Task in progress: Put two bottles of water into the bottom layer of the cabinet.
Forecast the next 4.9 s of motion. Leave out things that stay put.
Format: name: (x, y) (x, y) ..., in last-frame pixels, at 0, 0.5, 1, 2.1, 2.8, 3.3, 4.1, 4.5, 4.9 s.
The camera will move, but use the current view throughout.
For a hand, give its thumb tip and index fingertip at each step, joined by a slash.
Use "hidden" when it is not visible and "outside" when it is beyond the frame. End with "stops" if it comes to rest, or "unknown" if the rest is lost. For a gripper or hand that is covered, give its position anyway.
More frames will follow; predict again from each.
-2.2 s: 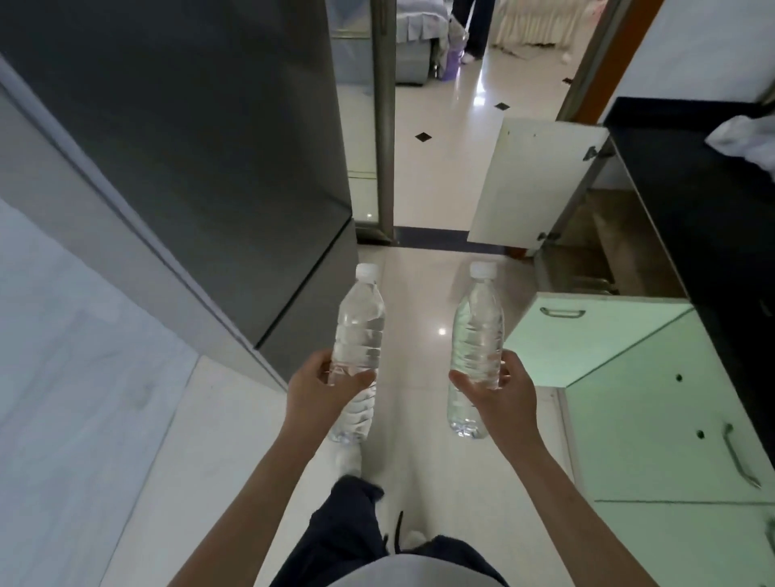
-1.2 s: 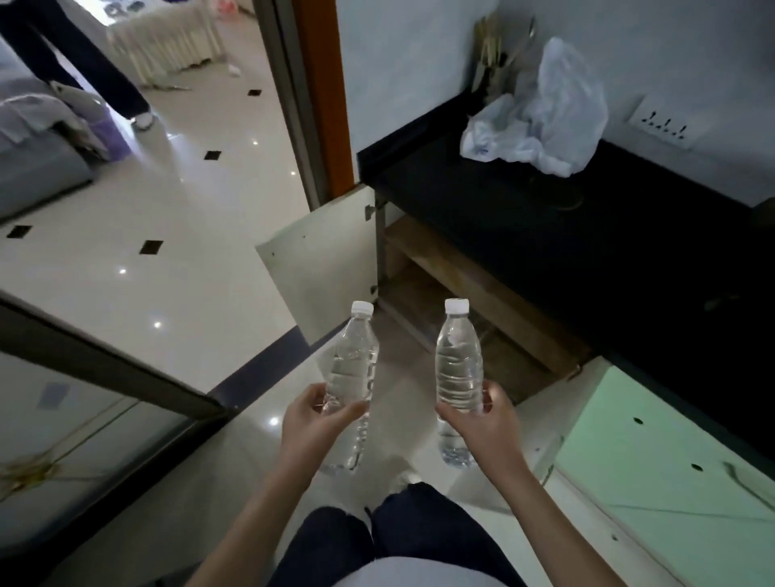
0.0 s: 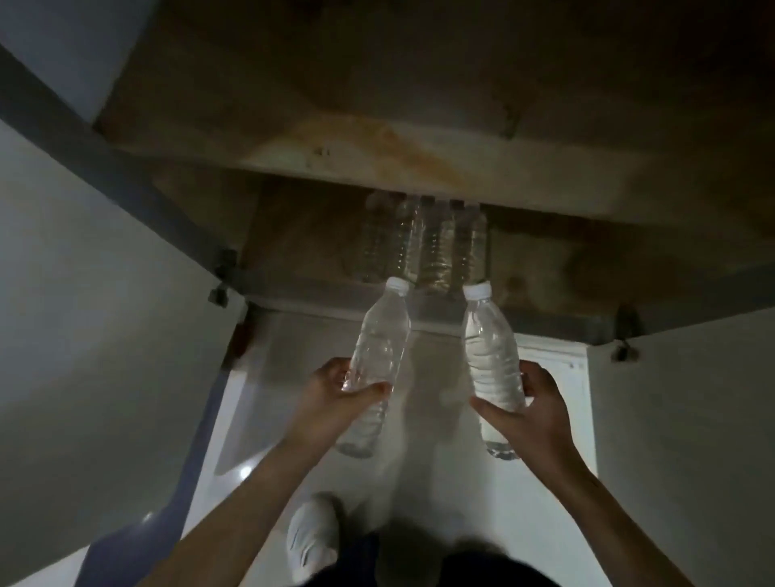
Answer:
clear water bottle: (377, 368) (427, 277) (450, 244) (456, 244) (456, 242) (535, 223) hidden hidden hidden
clear water bottle: (493, 369) (501, 294) (505, 266) (501, 259) (501, 258) (569, 238) hidden hidden hidden
left hand: (394, 390)/(369, 376) (432, 298)/(419, 292) (469, 248)/(455, 244) (469, 267)/(467, 243) (468, 267)/(459, 239) (495, 326)/(470, 303) unknown
right hand: (468, 401)/(499, 369) (480, 310)/(501, 297) (489, 271)/(500, 276) (492, 278)/(503, 260) (491, 279)/(504, 264) (597, 328)/(603, 302) unknown

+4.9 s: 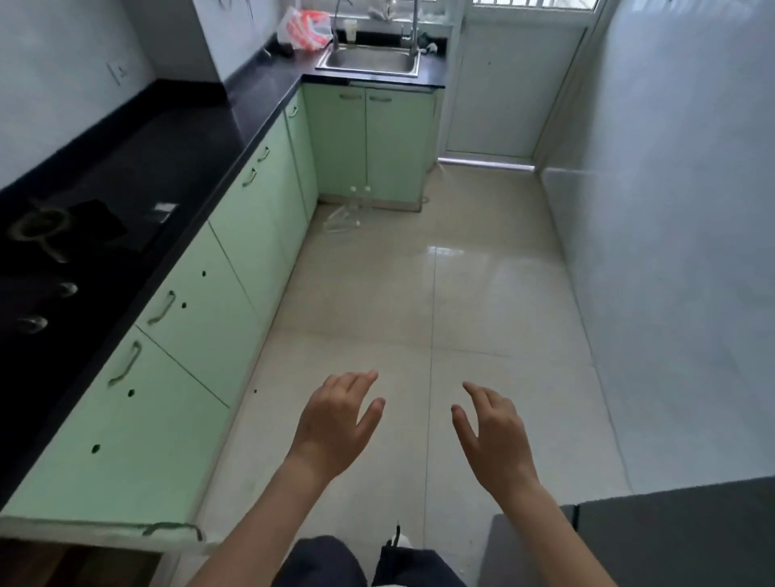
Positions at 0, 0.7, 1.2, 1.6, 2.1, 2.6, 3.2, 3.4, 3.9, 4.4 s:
clear water bottle: (343, 228) (343, 228) (343, 228) (343, 228) (343, 228) (343, 228) (340, 227) (341, 227) (347, 223) (346, 184)
clear water bottle: (366, 202) (366, 202) (366, 202) (366, 202) (366, 202) (366, 202) (366, 202) (367, 200) (368, 202) (368, 164)
left hand: (379, 397)/(373, 380) (400, 164)/(395, 167) (386, 126)/(379, 137) (363, 78)/(357, 89) (339, 123)/(334, 132) (348, 210)/(342, 206) (343, 233)/(340, 223) (343, 231)/(341, 224) (351, 224)/(344, 221) (351, 183)/(345, 184)
right hand: (456, 405)/(464, 389) (452, 175)/(457, 178) (427, 125)/(429, 123) (399, 88)/(400, 85) (371, 131)/(374, 130) (369, 208)/(372, 201) (364, 212)/(369, 204) (363, 210)/(367, 203) (363, 213)/(368, 209) (367, 178)/(370, 174)

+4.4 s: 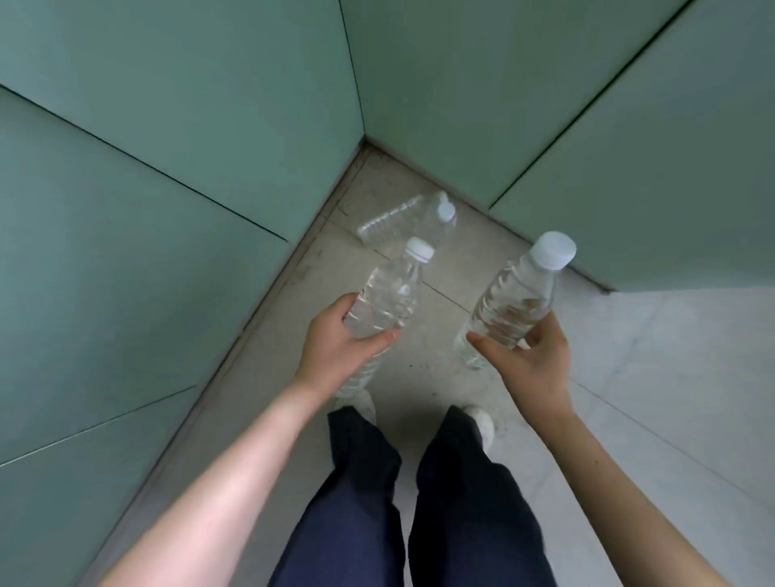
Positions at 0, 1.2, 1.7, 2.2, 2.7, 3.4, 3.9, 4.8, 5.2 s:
clear water bottle: (381, 317) hidden hidden hidden hidden hidden hidden outside outside
clear water bottle: (513, 303) hidden hidden hidden hidden hidden hidden outside outside

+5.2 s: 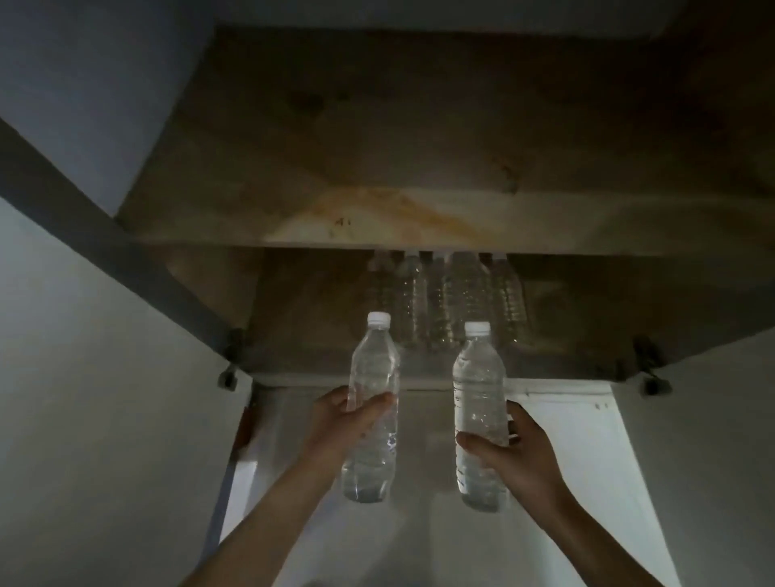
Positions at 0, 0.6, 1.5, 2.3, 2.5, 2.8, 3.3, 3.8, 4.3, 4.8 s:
clear water bottle: (372, 407) (338, 318) (344, 314) (345, 292) (345, 292) (345, 292) hidden hidden hidden hidden
clear water bottle: (481, 415) (398, 313) (393, 304) (397, 295) (397, 295) (397, 295) hidden hidden hidden hidden
left hand: (392, 403)/(382, 406) (357, 295)/(343, 299) (355, 308)/(349, 303) (346, 339)/(339, 327) (337, 366)/(325, 348) unknown
right hand: (458, 445)/(477, 415) (384, 317)/(391, 310) (382, 304)/(390, 305) (397, 324)/(410, 303) (440, 347)/(448, 321) unknown

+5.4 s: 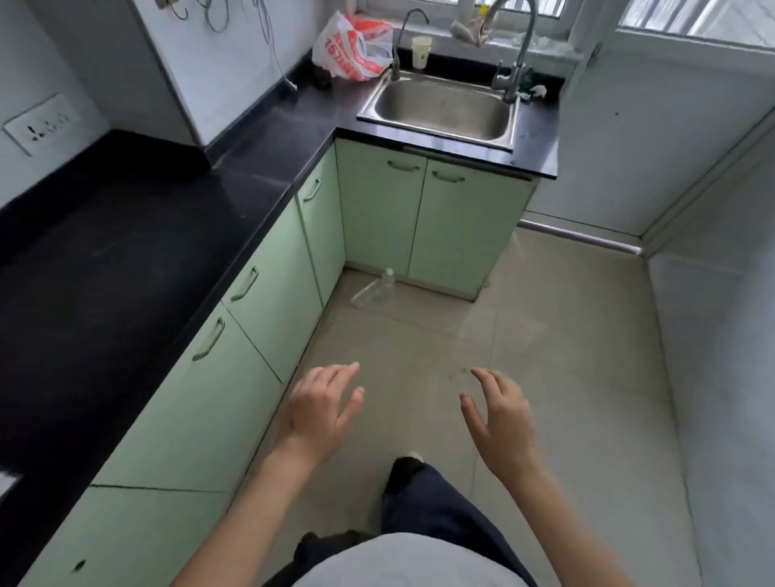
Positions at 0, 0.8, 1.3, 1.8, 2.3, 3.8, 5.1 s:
clear water bottle: (368, 292) (368, 292) (368, 292) (368, 292) (370, 289) (312, 127) outside
clear water bottle: (387, 286) (387, 286) (387, 286) (387, 286) (390, 284) (353, 84) outside
left hand: (359, 388)/(353, 373) (356, 187)/(355, 184) (368, 244)/(362, 239) (376, 296)/(367, 282) (373, 296)/(365, 290) (326, 125)/(304, 117) outside
right hand: (465, 393)/(472, 375) (410, 195)/(419, 192) (396, 251)/(410, 242) (384, 296)/(393, 283) (383, 298)/(391, 289) (351, 120)/(352, 106) outside

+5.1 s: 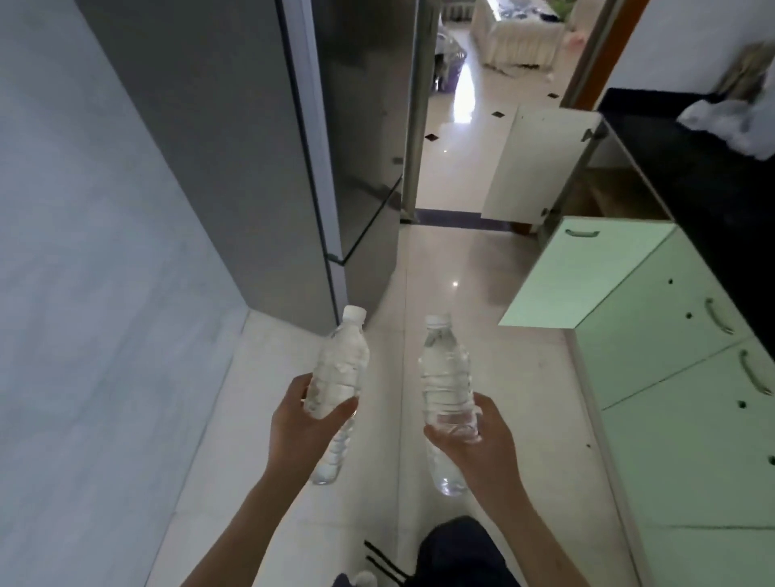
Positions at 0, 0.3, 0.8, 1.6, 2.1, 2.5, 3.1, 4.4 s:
clear water bottle: (337, 393) (414, 252) (467, 104) (545, 31) (597, 31) (602, 71) (564, 185) (576, 218)
clear water bottle: (446, 403) (473, 265) (505, 135) (571, 62) (618, 60) (607, 100) (567, 206) (582, 238)
left hand: (353, 407)/(333, 394) (411, 305)/(391, 298) (456, 171)/(442, 164) (531, 93)/(522, 90) (576, 91)/(571, 91) (576, 127)/(575, 125) (553, 217)/(552, 217) (585, 235)/(581, 234)
right hand: (426, 435)/(450, 404) (453, 314)/(470, 298) (486, 186)/(501, 181) (553, 105)/(566, 107) (594, 105)/(606, 109) (580, 139)/(590, 147) (552, 229)/(563, 234) (582, 247)/(587, 254)

